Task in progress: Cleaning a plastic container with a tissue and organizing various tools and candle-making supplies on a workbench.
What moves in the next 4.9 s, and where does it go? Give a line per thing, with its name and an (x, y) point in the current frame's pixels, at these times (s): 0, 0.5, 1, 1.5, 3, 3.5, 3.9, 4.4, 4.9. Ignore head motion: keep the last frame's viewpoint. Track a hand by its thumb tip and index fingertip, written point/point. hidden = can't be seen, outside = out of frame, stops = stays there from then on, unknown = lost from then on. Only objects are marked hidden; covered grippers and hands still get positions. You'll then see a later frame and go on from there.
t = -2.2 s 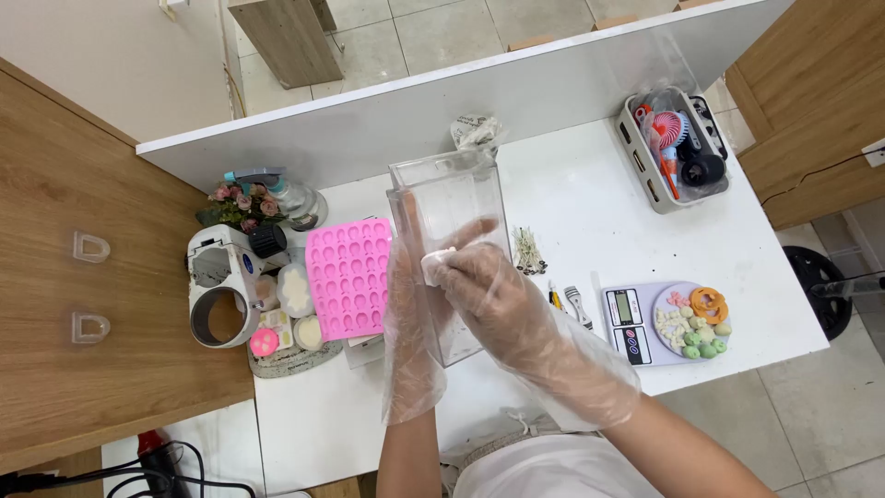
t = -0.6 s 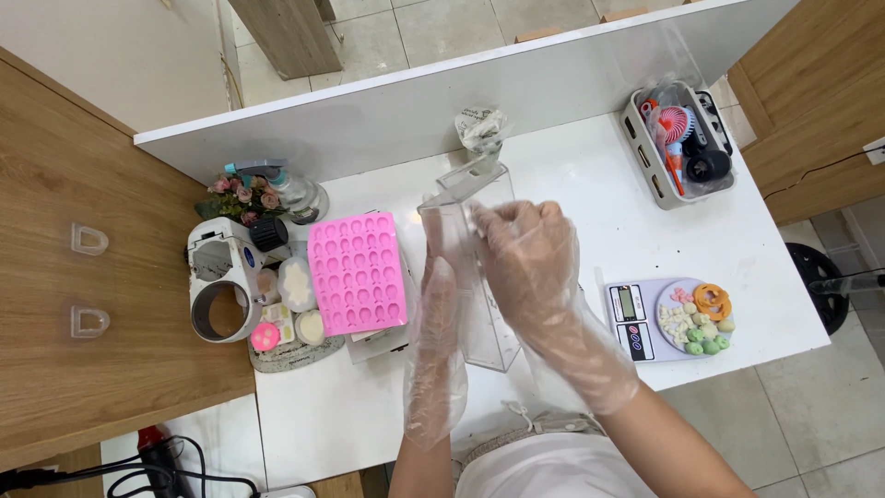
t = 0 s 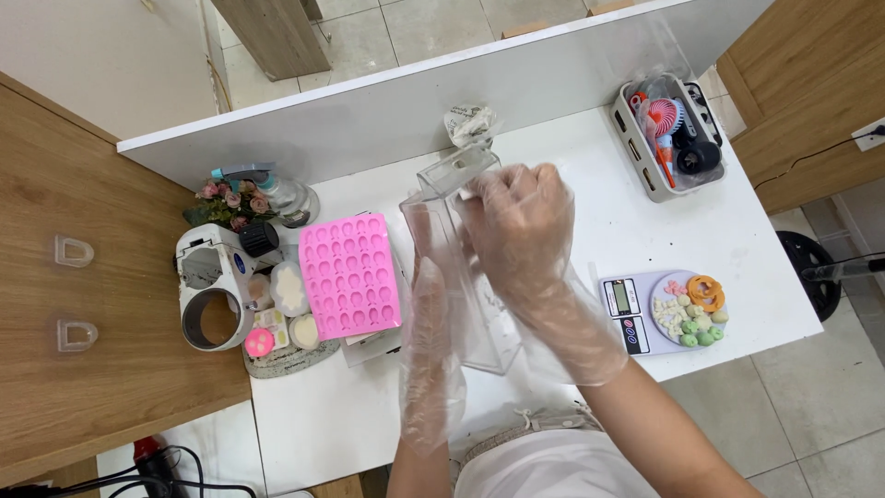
clear plastic container: (462, 259) (459, 257) (476, 265) (482, 274) (479, 249) (466, 238) (475, 237) (428, 231) (437, 231)
crumpled white tissue: (467, 202) (467, 235) (494, 201) (492, 225) (489, 255) (473, 213) (491, 242) (456, 254) (456, 256)
left hand: (431, 272)/(423, 206) (405, 251)/(413, 187) (440, 251)/(450, 195) (442, 264)/(455, 205) (443, 247)/(441, 187) (432, 241)/(435, 169) (448, 240)/(455, 170) (373, 262)/(398, 170) (369, 233)/(416, 171)
right hand: (465, 191)/(479, 182) (468, 238)/(477, 221) (498, 228)/(500, 223) (504, 258)/(495, 230) (495, 268)/(489, 253) (479, 236)/(474, 210) (496, 260)/(490, 242) (460, 266)/(458, 246) (454, 267)/(457, 248)

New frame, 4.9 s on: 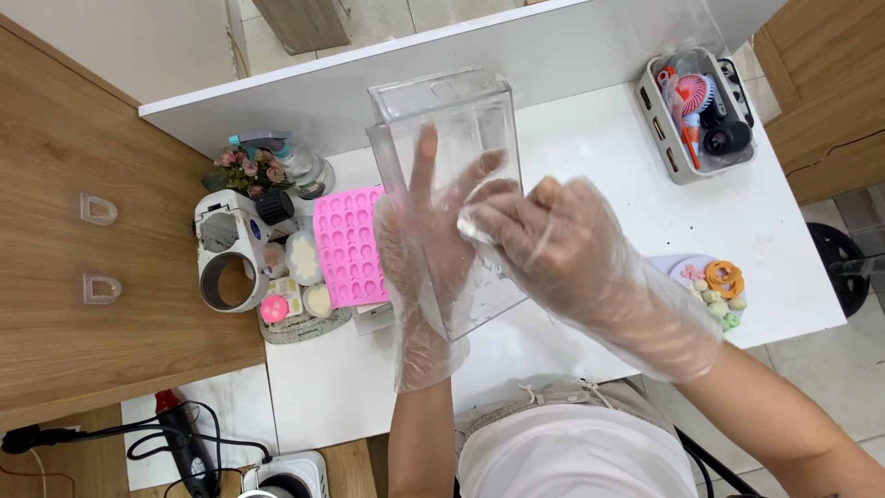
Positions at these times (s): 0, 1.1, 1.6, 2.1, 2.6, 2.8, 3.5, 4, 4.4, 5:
clear plastic container: (452, 201) (465, 206) (456, 193) (454, 202) (463, 210) (476, 209) (471, 227) (468, 212) (477, 209) (474, 222)
crumpled white tissue: (472, 227) (463, 170) (469, 201) (463, 213) (462, 204) (463, 143) (470, 240) (461, 250) (445, 171) (432, 233)
left hand: (383, 200)/(433, 138) (389, 213)/(434, 143) (414, 189)/(434, 121) (405, 200)/(430, 140) (416, 201)/(437, 150) (427, 199)/(445, 143) (476, 224)/(472, 161) (391, 199)/(463, 143) (404, 208)/(455, 149) (397, 209)/(444, 180)
right hand: (469, 238)/(473, 219) (455, 186)/(480, 166) (473, 232)/(477, 205) (466, 229)/(477, 221) (459, 211)/(480, 208) (462, 177)/(485, 173) (477, 254)/(474, 235) (464, 262)/(463, 240) (457, 199)/(453, 165) (445, 252)/(437, 227)

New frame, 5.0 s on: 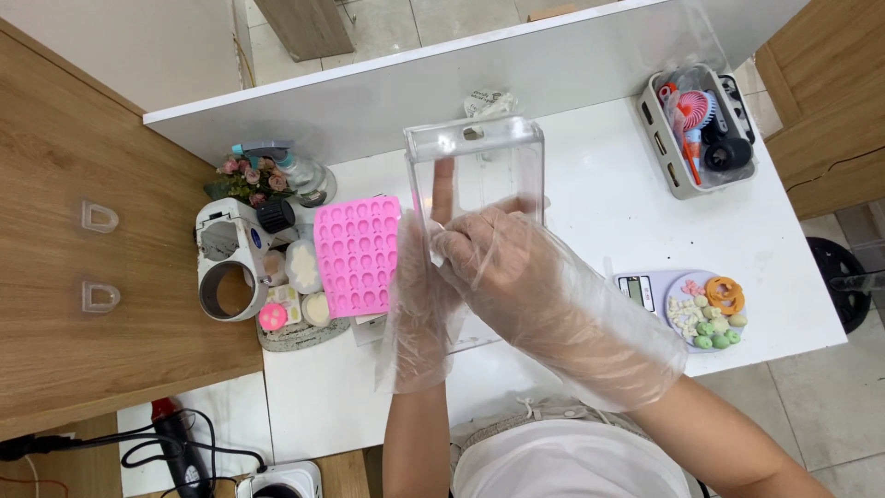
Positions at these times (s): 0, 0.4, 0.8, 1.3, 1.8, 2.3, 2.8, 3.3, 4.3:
clear plastic container: (478, 232) (468, 227) (479, 211) (501, 199) (498, 156) (447, 57) (522, 46) (548, 72) (509, 24)
crumpled white tissue: (437, 243) (448, 307) (459, 275) (494, 242) (484, 226) (581, 173) (577, 178) (571, 176) (515, 95)
left hand: (402, 219)/(449, 190) (386, 214)/(435, 147) (406, 198)/(444, 136) (460, 160)/(485, 122) (461, 119)/(485, 90) (435, 33)/(425, 25) (533, 33)/outside (562, 96)/(562, 50) (492, 5)/(503, 4)
right hand: (450, 262)/(442, 238) (454, 308)/(452, 302) (466, 281)/(461, 274) (489, 244)/(489, 238) (486, 232)/(485, 223) (581, 183)/(583, 163) (582, 189)/(579, 166) (574, 186)/(573, 164) (527, 100)/(517, 87)

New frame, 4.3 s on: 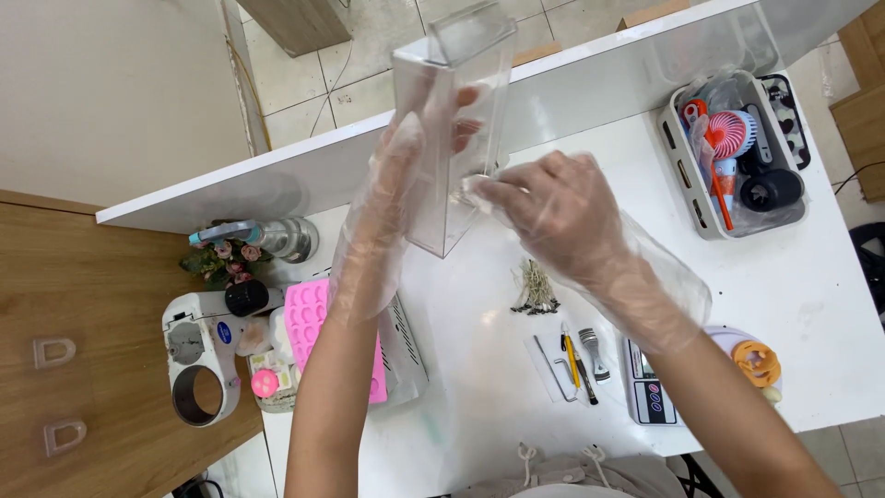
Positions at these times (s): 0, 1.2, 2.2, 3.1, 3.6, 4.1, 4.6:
clear plastic container: (451, 127) (508, 96) (508, 94) (474, 126) (452, 331) (424, 436) (471, 489)
crumpled white tissue: (477, 192) hidden hidden (589, 203) (582, 357) (529, 487) outside
left hand: (410, 136)/(450, 78) (511, 114)/(518, 44) (510, 109)/(517, 45) (427, 107)/(451, 60) (372, 345)/(421, 256) (337, 478)/(401, 341) outside/(448, 380)
right hand: (493, 195)/(477, 184) (459, 123)/(461, 115) (472, 142)/(475, 107) (595, 211)/(583, 187) (597, 373)/(578, 320) outside/(531, 461) outside

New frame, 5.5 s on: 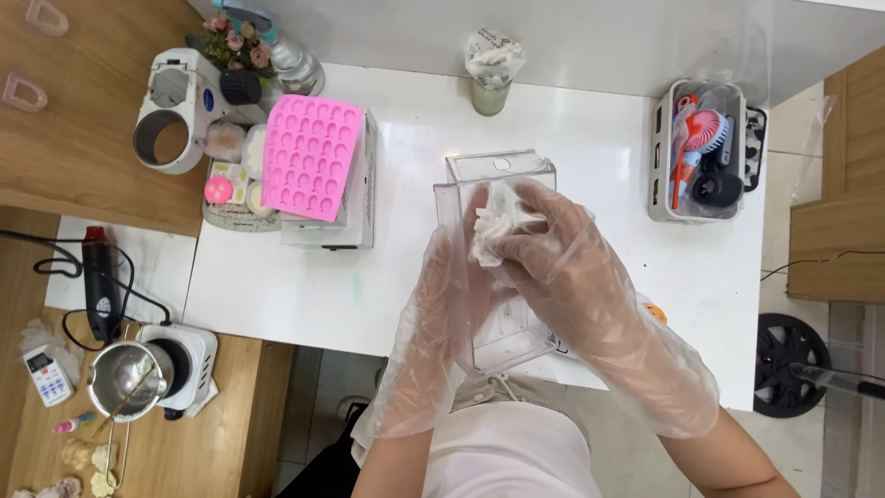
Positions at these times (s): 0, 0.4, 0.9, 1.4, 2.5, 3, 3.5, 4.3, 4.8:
clear plastic container: (501, 263) (485, 257) (414, 236) (377, 217) (397, 224) (402, 211) (290, 147) (282, 119) (342, 139)
crumpled white tissue: (498, 225) (481, 238) (424, 208) (367, 195) (310, 160) (322, 153) (261, 206) (249, 193) (310, 217)
left hand: (433, 235)/(489, 188) (424, 223)/(493, 191) (343, 205)/(431, 170) (307, 186)/(404, 150) (316, 177)/(410, 172) (326, 171)/(403, 167) (181, 134)/(293, 76) (167, 117)/(282, 50) (241, 75)/(358, 58)
right hand: (511, 263)/(503, 242) (490, 258)/(491, 226) (418, 218)/(420, 202) (373, 223)/(370, 202) (315, 188)/(308, 154) (329, 157)/(327, 130) (269, 230)/(251, 201) (278, 220)/(245, 193) (323, 240)/(318, 217)

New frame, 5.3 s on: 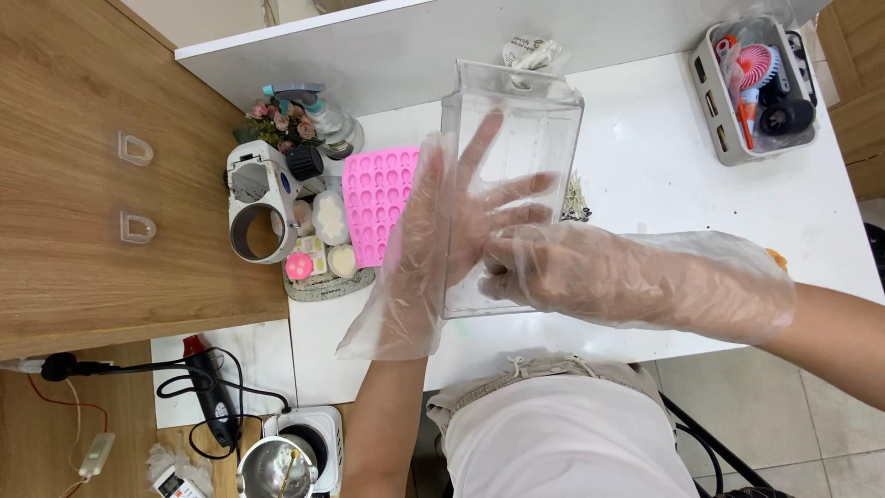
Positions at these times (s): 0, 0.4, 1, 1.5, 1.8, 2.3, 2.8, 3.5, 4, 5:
clear plastic container: (506, 191) (497, 191) (461, 189) (489, 191) (427, 150) (477, 171) (490, 185) (499, 218) (477, 215) (488, 218)
crumpled white tissue: (489, 275) (462, 273) (440, 284) (442, 230) (434, 268) (438, 152) (459, 121) (464, 180) (475, 238) (498, 197)
left hand: (421, 145)/(497, 114) (410, 157)/(481, 121) (378, 186)/(435, 121) (383, 187)/(460, 115) (335, 174)/(389, 83) (401, 164)/(462, 113) (412, 180)/(464, 111) (440, 208)/(479, 138) (419, 229)/(460, 137) (460, 234)/(465, 152)
right hand: (502, 297)/(505, 279) (477, 292)/(477, 279) (452, 302)/(446, 295) (451, 246)/(444, 224) (450, 277)/(434, 280) (442, 168)/(439, 149) (472, 129)/(465, 109) (468, 192)/(473, 172) (487, 249)/(484, 229) (500, 217)/(507, 206)

